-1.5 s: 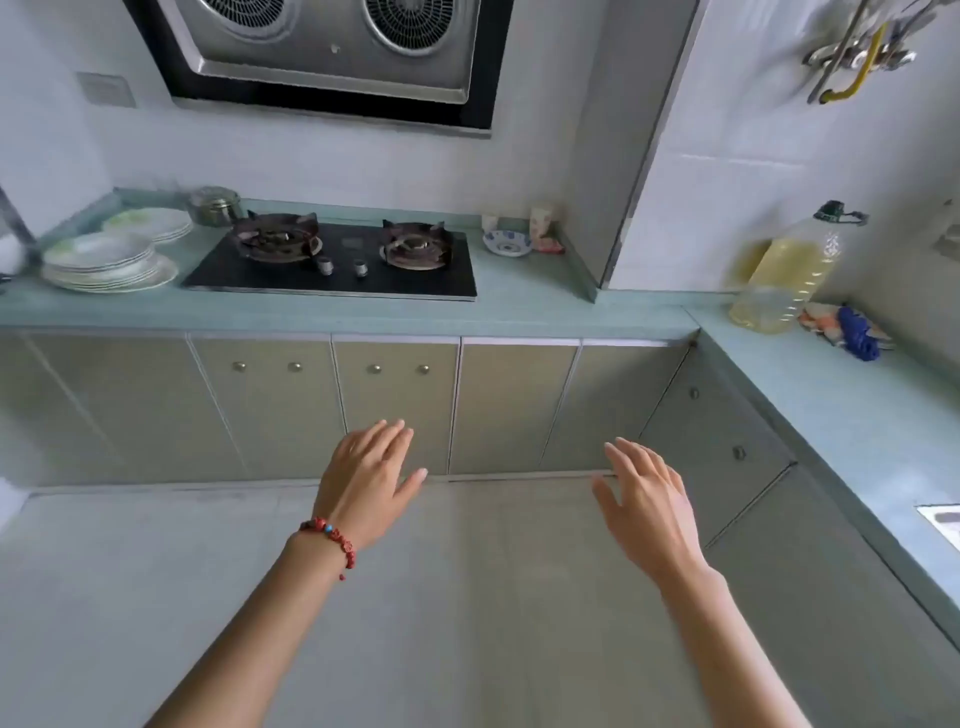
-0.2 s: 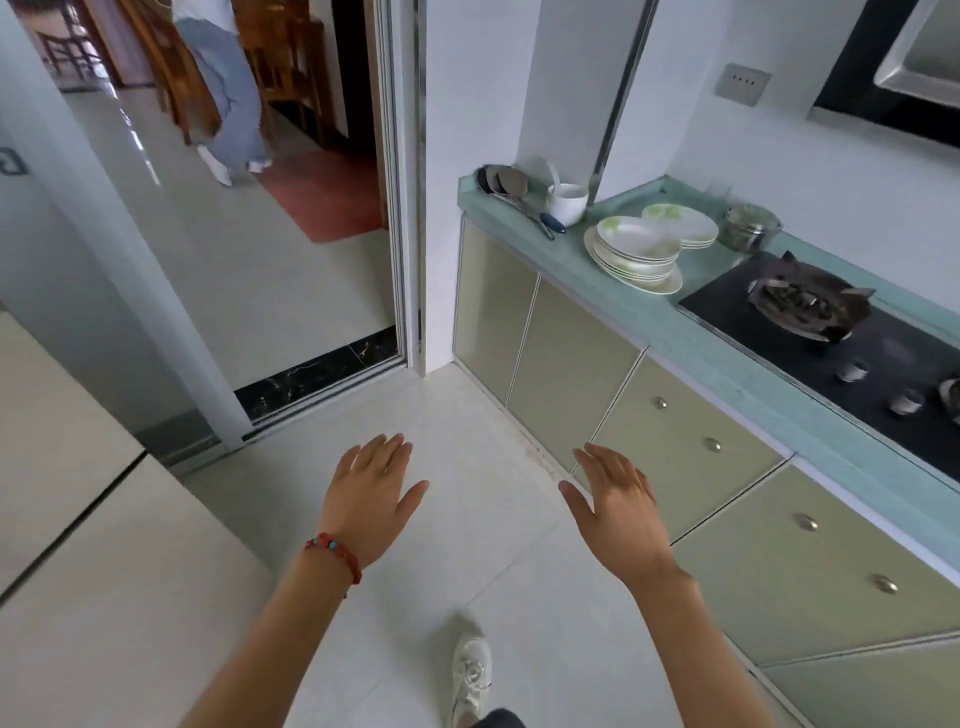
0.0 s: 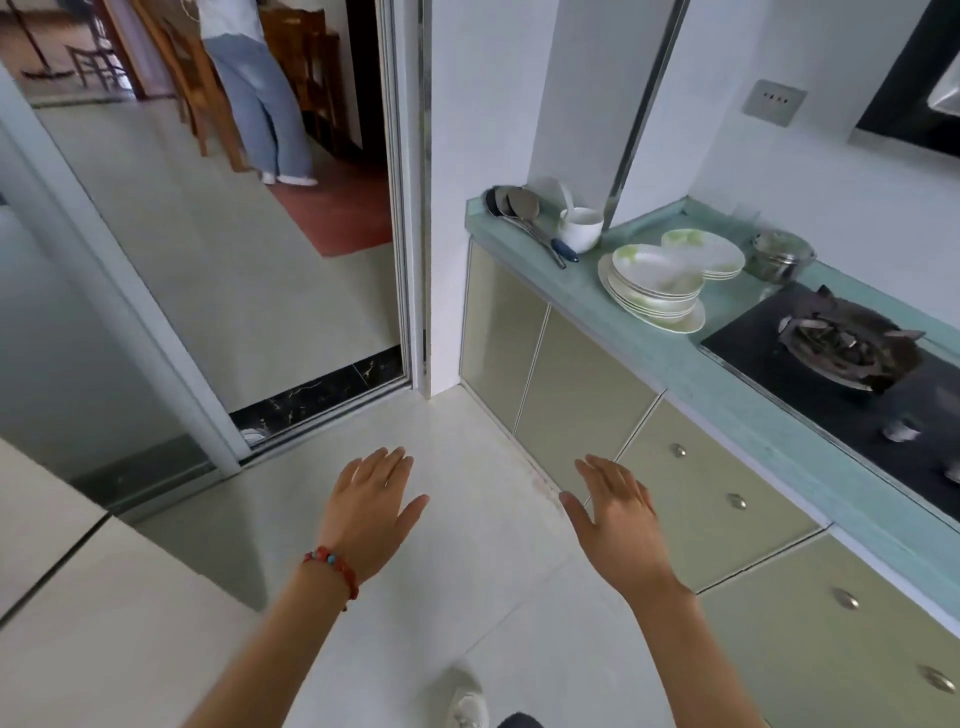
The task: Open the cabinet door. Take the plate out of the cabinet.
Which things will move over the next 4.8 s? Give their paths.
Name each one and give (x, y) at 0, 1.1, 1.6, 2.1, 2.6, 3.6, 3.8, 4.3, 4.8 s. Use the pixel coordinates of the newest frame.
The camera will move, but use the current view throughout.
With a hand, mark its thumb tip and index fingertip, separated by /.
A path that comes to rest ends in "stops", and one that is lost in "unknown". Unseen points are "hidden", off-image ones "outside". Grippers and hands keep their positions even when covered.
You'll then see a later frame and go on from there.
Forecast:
left-hinged olive cabinet door: (499, 333) (499, 333) (499, 333) (498, 336) (490, 333) (452, 324) (445, 325) (436, 319) (419, 351)
right-hinged olive cabinet door: (581, 405) (581, 405) (581, 405) (585, 421) (594, 441) (592, 485) (594, 501) (609, 528) (637, 575)
left hand: (424, 486)/(409, 445) (464, 258)/(450, 278) (507, 293)/(507, 288) (539, 293)/(543, 283) (516, 298)/(517, 298) (435, 297)/(433, 296) (422, 292)/(419, 293) (390, 280)/(391, 275) (418, 327)/(432, 313)
right hand: (567, 491)/(580, 462) (513, 307)/(528, 304) (549, 307)/(553, 311) (553, 311)/(560, 302) (535, 320)/(537, 316) (515, 381)/(510, 378) (518, 401)/(511, 398) (513, 425)/(523, 436) (477, 361)/(495, 363)

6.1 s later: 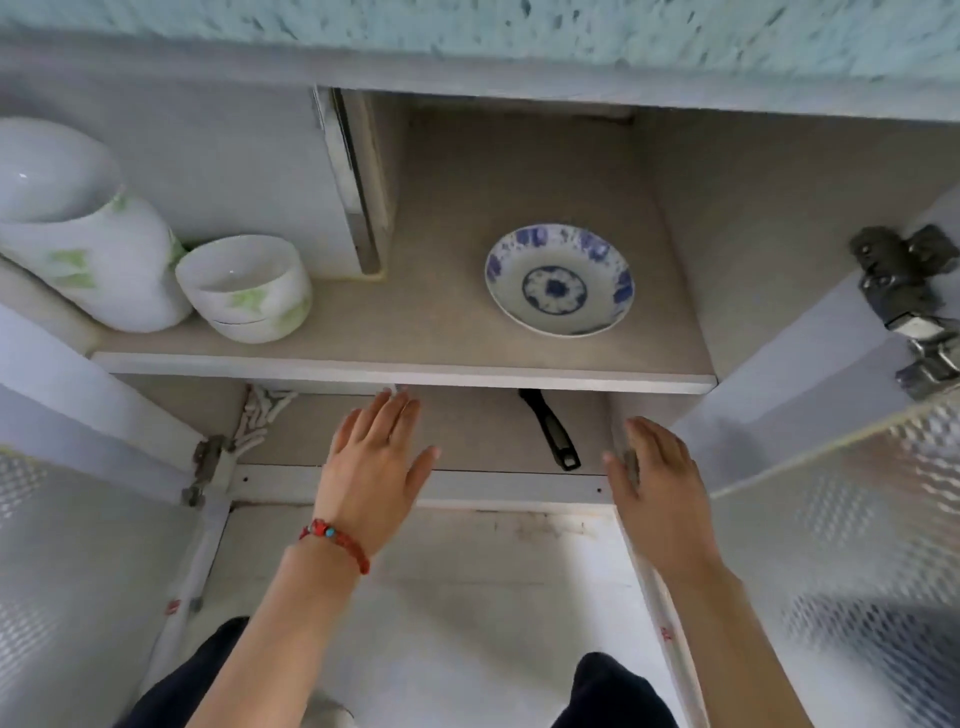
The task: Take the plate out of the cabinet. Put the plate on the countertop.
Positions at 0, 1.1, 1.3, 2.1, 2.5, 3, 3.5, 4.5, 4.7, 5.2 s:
blue and white floral plate: (558, 281) (556, 290) (549, 301) (572, 442) hidden hidden hidden hidden hidden hidden
left hand: (436, 441)/(412, 407) (488, 279)/(493, 287) (476, 286)/(490, 290) (435, 459)/(449, 416) unknown
right hand: (610, 457)/(626, 431) (626, 292)/(619, 295) (626, 308)/(617, 316) (689, 488)/(679, 481) outside unknown

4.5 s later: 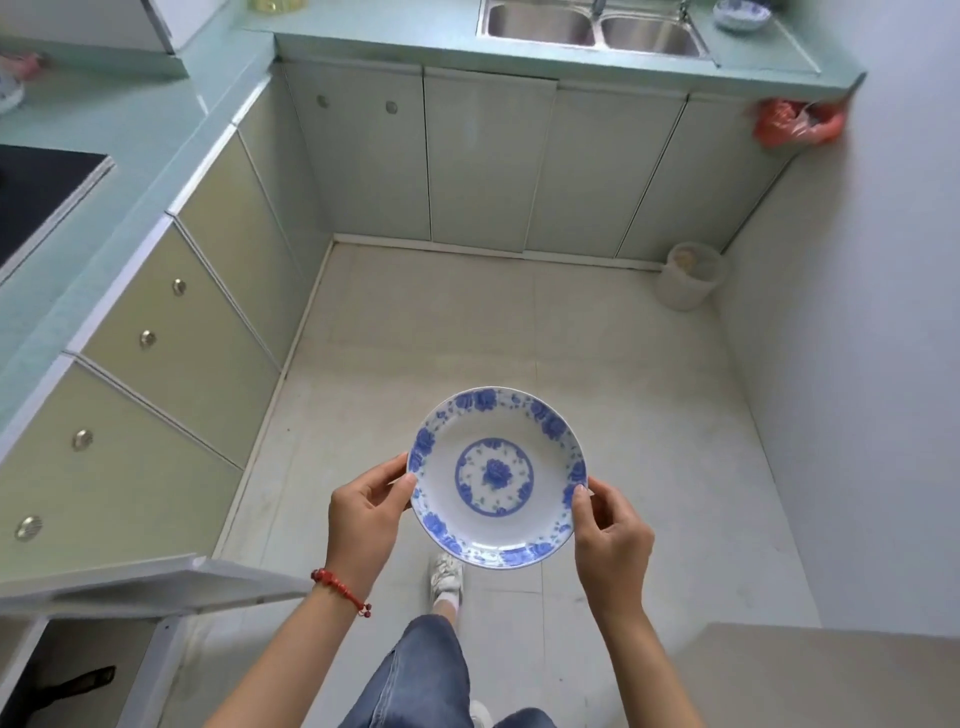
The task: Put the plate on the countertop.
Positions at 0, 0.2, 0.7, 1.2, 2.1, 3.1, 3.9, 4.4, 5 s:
blue and white floral plate: (497, 476) (501, 371) (510, 225) (521, 131) (392, 56) (230, 51) (127, 78) (126, 97) (94, 95)
left hand: (413, 475)/(414, 449) (428, 370)/(429, 351) (453, 227)/(454, 210) (475, 142)/(475, 127) (360, 82)/(353, 67) (212, 85)/(196, 76) (113, 107)/(98, 109) (116, 127)/(100, 128) (79, 123)/(65, 126)
right hand: (577, 489)/(570, 480) (572, 383)/(565, 375) (566, 237)/(562, 231) (567, 138)/(562, 132) (424, 50)/(418, 46) (253, 39)/(247, 30) (151, 60)/(148, 64) (151, 81)/(146, 83) (120, 78)/(118, 83)

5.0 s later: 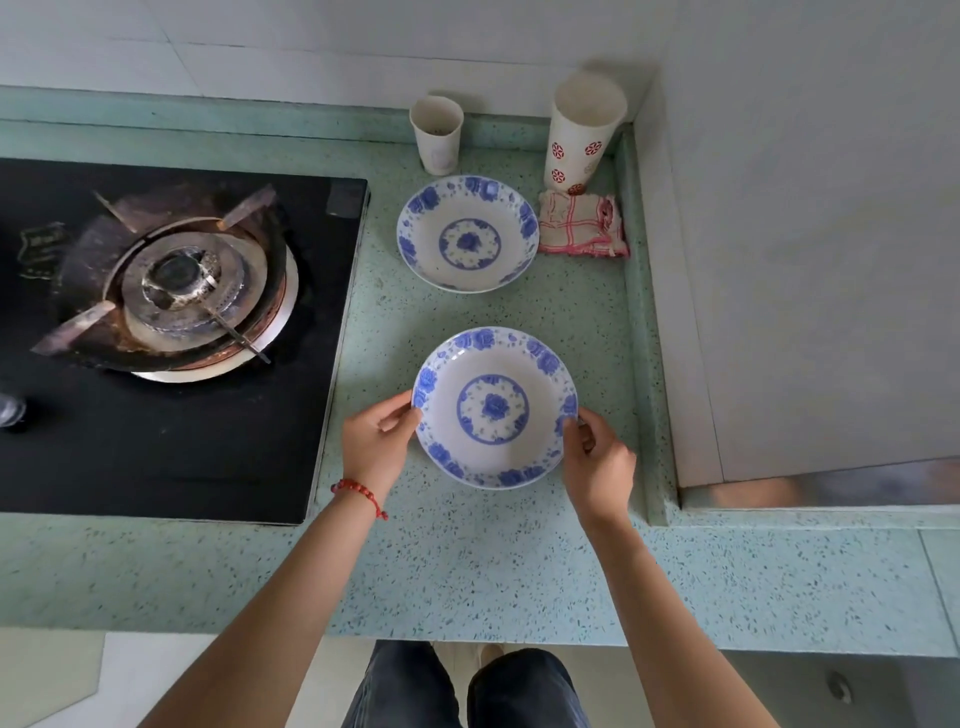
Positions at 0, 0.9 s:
blue and white floral plate: (494, 407) (495, 373)

